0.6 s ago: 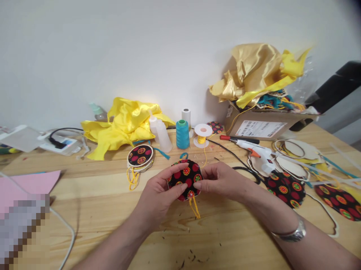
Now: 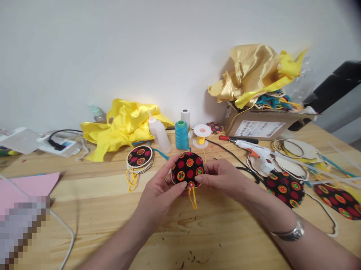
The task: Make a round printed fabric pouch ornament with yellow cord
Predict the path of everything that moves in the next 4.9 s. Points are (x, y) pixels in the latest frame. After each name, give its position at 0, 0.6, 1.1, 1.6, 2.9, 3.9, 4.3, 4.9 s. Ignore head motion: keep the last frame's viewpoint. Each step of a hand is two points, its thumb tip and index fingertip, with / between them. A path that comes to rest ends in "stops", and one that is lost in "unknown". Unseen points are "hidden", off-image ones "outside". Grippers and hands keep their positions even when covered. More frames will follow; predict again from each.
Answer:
round black printed fabric ornament with yellow cord: (188, 170) (185, 169) (188, 170) (186, 171) (190, 166) (189, 176) (186, 183) (194, 196)
left hand: (189, 181)/(180, 154) (190, 183)/(181, 155) (192, 185)/(182, 157) (191, 184)/(183, 157) (179, 175)/(175, 155) (180, 174)/(187, 183) (186, 180)/(189, 180) (196, 190)/(197, 194)
right hand: (195, 179)/(200, 183) (192, 181)/(195, 186) (192, 185)/(187, 185) (189, 185)/(188, 188) (196, 178)/(196, 181) (198, 186)/(191, 186) (195, 192)/(192, 195) (193, 177)/(195, 183)

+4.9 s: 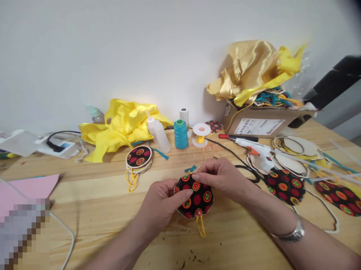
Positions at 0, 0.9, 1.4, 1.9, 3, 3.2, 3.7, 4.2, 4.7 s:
round black printed fabric ornament with yellow cord: (194, 196) (192, 190) (192, 195) (182, 185) (177, 180) stops
black-handled scissors: (243, 173) (243, 173) (243, 173) (231, 179) (208, 175) stops
left hand: (196, 190)/(197, 193) (191, 190)/(194, 177) (195, 195)/(198, 177) (187, 183)/(183, 163) (181, 177)/(174, 156) (181, 176)/(173, 157) stops
right hand: (193, 177)/(195, 182) (197, 167)/(202, 182) (196, 173)/(199, 182) (248, 177)/(242, 175) (204, 180)/(210, 168) (204, 180)/(212, 172) (205, 180)/(213, 174) (210, 177)/(213, 172) (209, 177)/(213, 173)

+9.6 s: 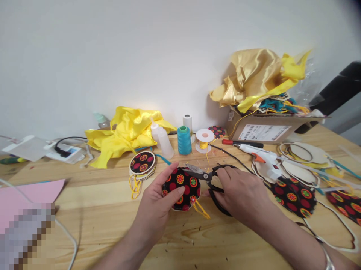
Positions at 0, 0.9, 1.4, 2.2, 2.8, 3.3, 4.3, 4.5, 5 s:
round black printed fabric ornament with yellow cord: (181, 188) (182, 189) (182, 188) (182, 189) (182, 189) (182, 189) (181, 187) (187, 194) (196, 198)
black-handled scissors: (213, 182) (212, 183) (212, 183) (211, 185) (211, 186) (210, 188) (236, 186) (257, 186) (257, 186)
left hand: (186, 185)/(176, 163) (186, 186)/(176, 164) (187, 185)/(176, 163) (186, 185)/(176, 163) (186, 184)/(176, 164) (184, 186)/(175, 164) (184, 184)/(173, 160) (191, 193)/(176, 160) (192, 192)/(187, 169)
right hand: (211, 185)/(220, 180) (210, 186)/(221, 182) (211, 185)/(220, 182) (211, 187)/(217, 184) (205, 191)/(215, 188) (207, 193)/(214, 189) (246, 189)/(253, 195) (223, 175)/(224, 183) (199, 186)/(197, 191)

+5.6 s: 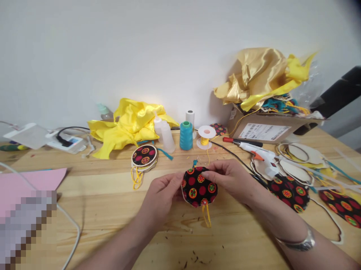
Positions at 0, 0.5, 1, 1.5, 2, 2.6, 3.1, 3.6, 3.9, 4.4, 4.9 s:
round black printed fabric ornament with yellow cord: (199, 187) (199, 182) (203, 192) (201, 198) (197, 192) (194, 186) (193, 180) (187, 173) stops
black-handled scissors: (257, 178) (257, 178) (257, 178) (257, 178) (257, 178) (257, 178) (257, 178) (236, 181) (236, 182) (226, 167) (219, 174)
left hand: (185, 173)/(195, 175) (192, 180)/(196, 183) (188, 176)/(198, 183) (193, 181)/(199, 189) (192, 180)/(195, 185) (187, 175)/(191, 179) (193, 181)/(195, 180) (187, 176)/(190, 175) stops
right hand: (202, 173)/(201, 179) (202, 168)/(202, 177) (201, 171)/(203, 180) (198, 177)/(203, 189) (202, 165)/(203, 183) (204, 163)/(203, 185) (201, 172)/(202, 181) (252, 187)/(248, 187) (250, 190)/(244, 186) (215, 181)/(217, 160) (212, 186)/(216, 172)

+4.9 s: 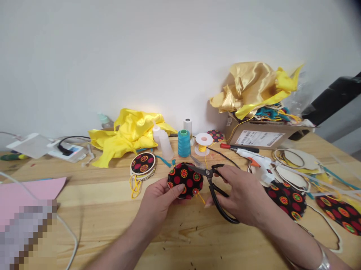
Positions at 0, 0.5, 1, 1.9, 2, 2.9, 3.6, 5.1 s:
round black printed fabric ornament with yellow cord: (186, 181) (186, 182) (186, 182) (185, 182) (185, 182) (176, 172) (188, 188) (193, 194)
black-handled scissors: (215, 183) (214, 183) (214, 181) (218, 180) (218, 180) (235, 189) (248, 192) (248, 192)
left hand: (185, 185)/(188, 181) (187, 186)/(188, 182) (186, 186)/(188, 183) (185, 186)/(188, 183) (185, 186)/(188, 184) (176, 176)/(179, 175) (185, 185)/(191, 185) (181, 181)/(190, 183)
right hand: (209, 195)/(213, 180) (214, 191)/(215, 183) (210, 192)/(217, 180) (218, 186)/(224, 177) (218, 185)/(225, 177) (243, 191)/(247, 194) (197, 182)/(201, 192) (198, 179)/(202, 187)

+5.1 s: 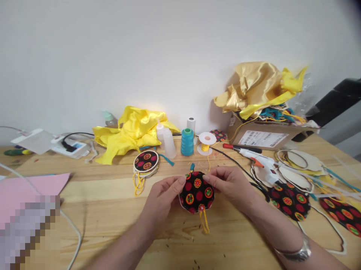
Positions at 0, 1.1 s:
round black printed fabric ornament with yellow cord: (197, 192) (198, 206)
left hand: (186, 179)/(194, 181) (193, 187)/(196, 189)
right hand: (202, 176)/(206, 185) (199, 184)/(203, 192)

